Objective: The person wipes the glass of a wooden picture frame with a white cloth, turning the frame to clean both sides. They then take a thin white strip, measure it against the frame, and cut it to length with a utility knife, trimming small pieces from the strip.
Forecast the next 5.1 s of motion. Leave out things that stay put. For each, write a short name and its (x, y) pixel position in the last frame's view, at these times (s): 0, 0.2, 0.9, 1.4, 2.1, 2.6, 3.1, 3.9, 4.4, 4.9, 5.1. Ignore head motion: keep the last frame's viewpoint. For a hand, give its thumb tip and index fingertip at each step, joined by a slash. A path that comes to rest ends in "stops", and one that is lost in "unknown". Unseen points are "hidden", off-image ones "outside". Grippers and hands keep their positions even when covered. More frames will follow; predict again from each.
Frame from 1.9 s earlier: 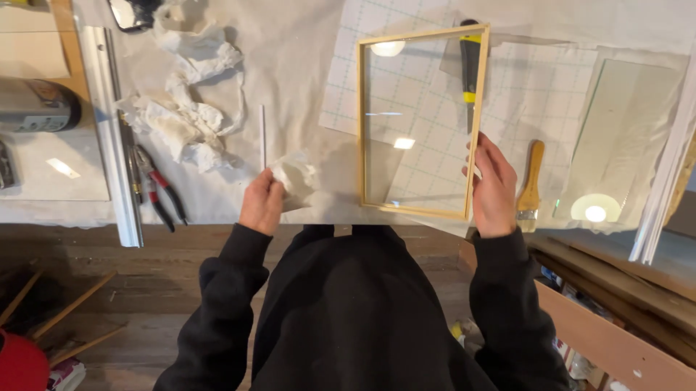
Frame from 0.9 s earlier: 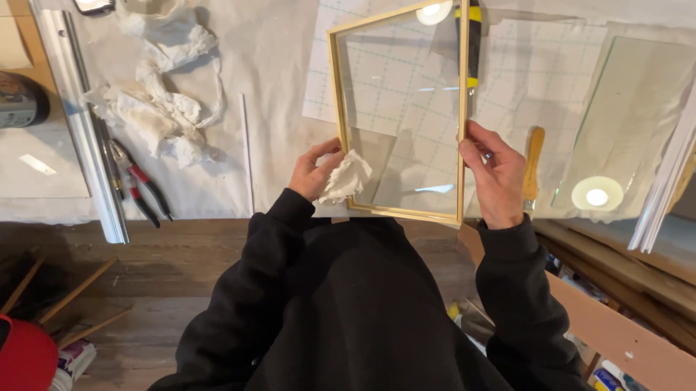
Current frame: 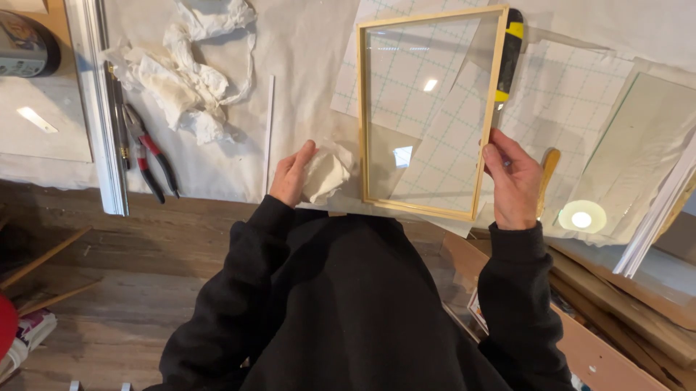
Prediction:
light wooden picture frame: (430, 112) (431, 112) (439, 109) (432, 110) (399, 120) (361, 123) (364, 130) (393, 129) (645, 48) outside outside
clear glass pane: (430, 112) (431, 112) (437, 109) (431, 110) (395, 122) (338, 126) (297, 135) (304, 130) (310, 114) (300, 161) (298, 155)
white wiping cloth: (327, 171) (319, 169) (313, 160) (307, 165) (361, 111) (324, 129) (298, 124) (289, 123) (255, 125) (247, 164) (250, 169)
left hand: (307, 147)/(321, 153) (297, 145)/(317, 148) (308, 174)/(305, 155) (298, 170)/(304, 158) (361, 133)/(371, 126) (295, 146)/(327, 144) (305, 139)/(289, 123) (293, 135)/(286, 118) (249, 138)/(240, 122) (250, 174)/(224, 155) (247, 181)/(226, 165)
right hand: (487, 149)/(489, 130) (488, 148)/(491, 129) (492, 142)/(491, 125) (491, 139)/(488, 124) (423, 161)/(431, 137) (354, 165)/(367, 139) (361, 166)/(377, 137) (406, 167)/(424, 149) outside outside outside

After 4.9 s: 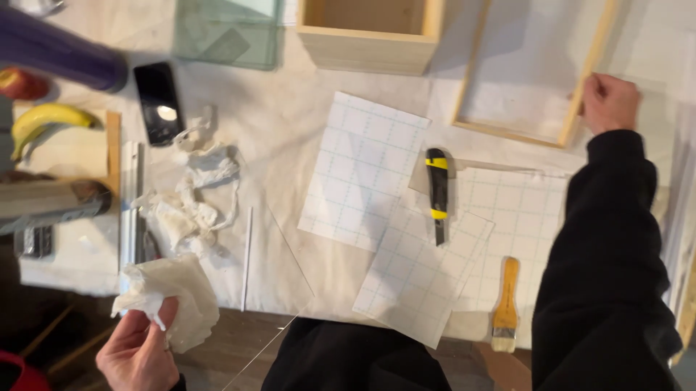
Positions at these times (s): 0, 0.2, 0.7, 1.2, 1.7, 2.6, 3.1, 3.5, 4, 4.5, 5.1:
light wooden picture frame: (533, 60) (520, 72) stops
light wooden picture frame: hidden hidden hidden hidden (293, 270) (296, 274) (281, 277) (250, 294) (312, 266) (336, 247) (326, 249)
clear glass pane: (223, 288) (218, 281) (141, 313) (130, 312) (203, 276) (228, 263) (223, 270) (227, 286) (312, 266) (336, 247) (326, 249)
white wiping cloth: (172, 295) (178, 297) (142, 328) (140, 303) (214, 256) (235, 247) (243, 251) (258, 264) (244, 277) (243, 275) (267, 289)
left hand: (170, 305)/(153, 289) (172, 309)/(159, 294) (137, 346)/(127, 332) (135, 310)/(130, 291) (213, 270)/(211, 251) (234, 257)/(231, 239) (243, 265)/(236, 245) (252, 277)/(249, 268) (238, 286)/(242, 280) (239, 288)/(245, 280) (259, 295)/(265, 291)
right hand: (592, 83)/(584, 88) (489, 12)/(496, 9) outside unknown

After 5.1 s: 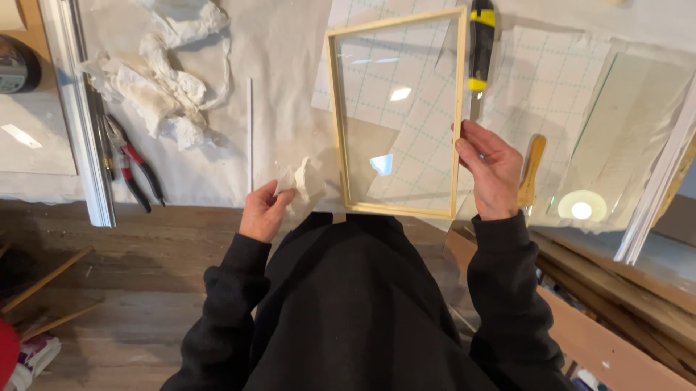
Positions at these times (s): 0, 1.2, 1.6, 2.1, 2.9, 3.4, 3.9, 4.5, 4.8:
light wooden picture frame: (397, 114) (395, 116) (398, 111) (382, 99) stops
clear glass pane: (397, 114) (395, 116) (398, 111) (382, 99) stops
white wiping cloth: (298, 185) (316, 168) (351, 170) (319, 149) (323, 145) (374, 205) (453, 188) (407, 172) (405, 175)
left hand: (291, 191)/(295, 188) (310, 182)/(315, 179) (332, 175)/(339, 172) (311, 156)/(304, 137) (314, 147)/(309, 130) (354, 208)/(362, 201) (374, 229)/(377, 217) (332, 201)/(312, 169) (326, 198)/(305, 165)
right hand: (462, 142)/(467, 120) (452, 149)/(459, 121) (456, 135)/(458, 119) (429, 144)/(432, 129) (430, 141)/(430, 123) (389, 227)/(393, 178) (452, 200)/(460, 190) (421, 204)/(408, 180) (422, 199)/(409, 182)

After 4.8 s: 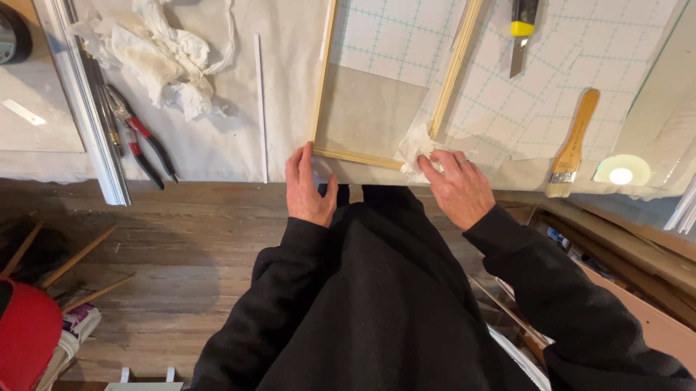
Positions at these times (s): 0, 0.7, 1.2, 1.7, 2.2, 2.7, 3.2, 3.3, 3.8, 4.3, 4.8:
white wiping cloth: (418, 150) (415, 152) (447, 146) (417, 149) (412, 157) (409, 154) (410, 153) (413, 153) (427, 151) (461, 9) (463, 20)
left hand: (331, 176)/(307, 141) (333, 161)/(308, 142) stops
right hand: (437, 177)/(422, 157) (436, 175)/(425, 157) (469, 159)/(451, 145) (422, 167)/(413, 151) (418, 170)/(417, 158) (417, 166)/(417, 157) (422, 162)/(415, 156) (424, 159)/(414, 155) (438, 155)/(440, 136) (478, 12)/outside (474, 13)/outside

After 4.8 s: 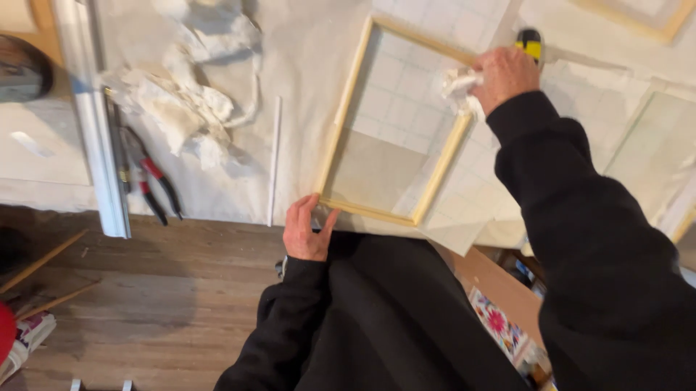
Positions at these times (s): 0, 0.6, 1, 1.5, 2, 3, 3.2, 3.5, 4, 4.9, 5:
white wiping cloth: (460, 89) (367, 40) (356, 44) (344, 95) (320, 163) (396, 190) (396, 190) (397, 194) (332, 188) (249, 20) (249, 20)
left hand: (335, 206)/(315, 191) (333, 208)/(312, 192) (329, 206)/(307, 191) (327, 205)/(307, 191) (329, 207)/(308, 193) (329, 205)/(308, 192) (328, 204)/(307, 191) (329, 205)/(310, 189) (331, 212)/(328, 187) (255, 47)/(225, 36) (282, 95)/(260, 84)
right hand: (470, 85)/(477, 65) (378, 46)/(375, 38) (380, 35)/(376, 37) (359, 116)/(345, 107) (340, 186)/(327, 174) (406, 208)/(403, 203) (405, 207)/(404, 202) (406, 209)/(403, 200) (329, 229)/(323, 198) (427, 166)/(445, 143) (422, 161)/(439, 139)

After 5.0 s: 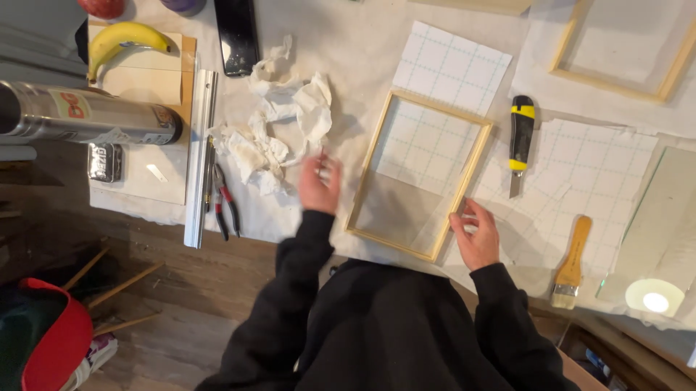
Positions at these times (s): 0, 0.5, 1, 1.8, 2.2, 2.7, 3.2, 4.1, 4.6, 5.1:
light wooden picture frame: (419, 174) (418, 174) (145, 158) outside outside (61, 295) (399, 176) (399, 197) (413, 206) (412, 213)
clear glass pane: (419, 174) (418, 174) (147, 155) outside outside (62, 294) (399, 176) (399, 197) (413, 206) (412, 213)
left hand: (337, 161)/(321, 152) (360, 203)/(351, 180) (65, 369)/outside outside outside outside (405, 272)/(378, 247) (418, 259)/(410, 247) (410, 271)/(406, 254) (394, 271)/(397, 288)
right hand: (451, 218)/(467, 200) (463, 210)/(475, 186) (360, 158)/(331, 81) unknown

